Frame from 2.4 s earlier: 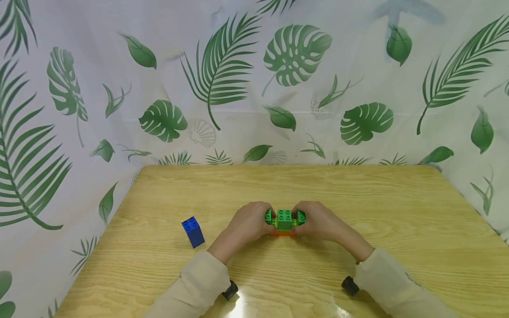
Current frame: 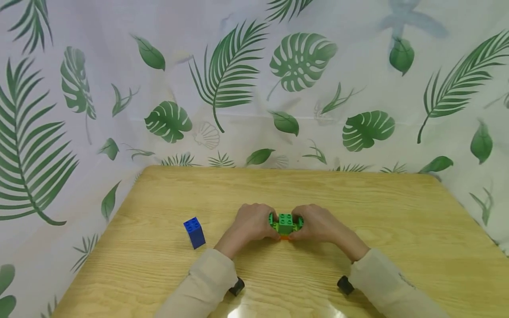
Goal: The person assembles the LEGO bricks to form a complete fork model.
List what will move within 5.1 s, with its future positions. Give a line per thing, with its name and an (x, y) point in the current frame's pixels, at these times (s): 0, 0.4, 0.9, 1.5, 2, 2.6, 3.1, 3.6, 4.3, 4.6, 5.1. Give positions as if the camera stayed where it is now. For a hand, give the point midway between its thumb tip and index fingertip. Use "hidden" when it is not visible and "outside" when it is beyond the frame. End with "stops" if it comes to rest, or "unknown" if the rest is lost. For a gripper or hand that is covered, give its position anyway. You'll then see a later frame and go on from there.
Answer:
tall blue LEGO brick: (195, 233) (195, 233) (195, 233) (195, 233) (195, 233) (195, 233) (195, 233) (197, 234) (210, 239) (219, 242) (238, 247)
left hand: (285, 224) (284, 224) (285, 221) (268, 203) (230, 197) (203, 211) (204, 219) (208, 220) (221, 227) (230, 229) (249, 234)

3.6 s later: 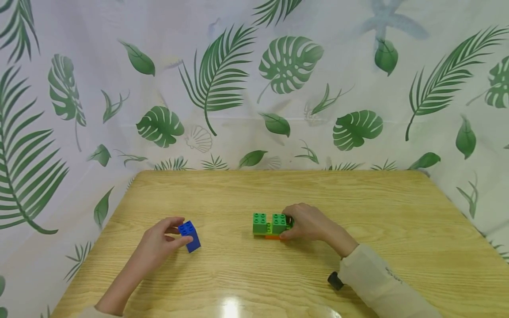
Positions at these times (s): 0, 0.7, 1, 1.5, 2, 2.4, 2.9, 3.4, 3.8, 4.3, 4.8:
tall blue LEGO brick: (190, 237) (203, 241) (212, 243) (231, 248) (250, 252) (264, 255) (278, 256) (286, 256) stops
left hand: (203, 223) (215, 229) (224, 231) (243, 235) (261, 239) (273, 242) (285, 244) (292, 244) (292, 244) (293, 244) (288, 228)

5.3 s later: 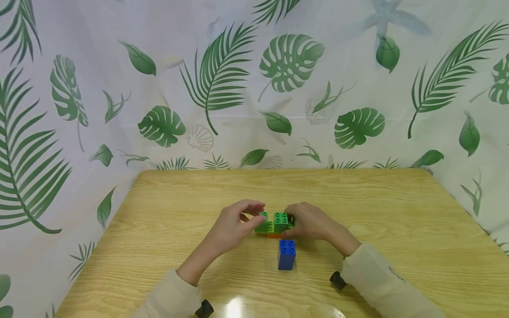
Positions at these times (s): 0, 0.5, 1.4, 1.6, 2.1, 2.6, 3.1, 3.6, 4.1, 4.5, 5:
green and orange LEGO fork head: (280, 225) (279, 225) (281, 222) (281, 219) (285, 218) (286, 228) (288, 233) stops
left hand: (273, 208) (268, 207) (276, 216) (276, 216) (277, 213) (278, 225) (281, 230) (282, 233) stops
right hand: (290, 223) (289, 224) (290, 220) (291, 219) (294, 220) (296, 227) (297, 232) stops

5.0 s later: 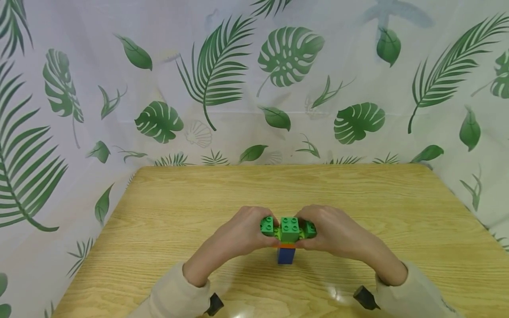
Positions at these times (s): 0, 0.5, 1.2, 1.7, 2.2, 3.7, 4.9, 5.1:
left hand: (285, 230) (284, 231) (288, 231) (288, 230) (286, 230) (285, 230) (269, 218) (269, 218)
right hand: (299, 229) (300, 231) (302, 230) (302, 231) (300, 231) (301, 232) (321, 223) (323, 223)

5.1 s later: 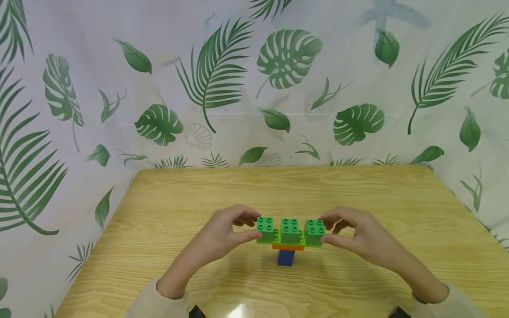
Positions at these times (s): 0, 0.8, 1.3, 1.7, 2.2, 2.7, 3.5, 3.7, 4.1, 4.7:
tall blue LEGO brick: (286, 256) (284, 251) (281, 244) (278, 240) (276, 235) (275, 235) stops
green and orange LEGO fork head: (289, 235) (286, 222) (282, 211) (279, 206) (275, 202) (273, 203) (272, 206) (271, 207) stops
left hand: (268, 220) (266, 207) (264, 195) (263, 190) (261, 189) (260, 189) (258, 194) (259, 196) stops
right hand: (322, 224) (316, 207) (311, 196) (308, 191) (302, 189) (298, 191) (296, 194) (296, 195) stops

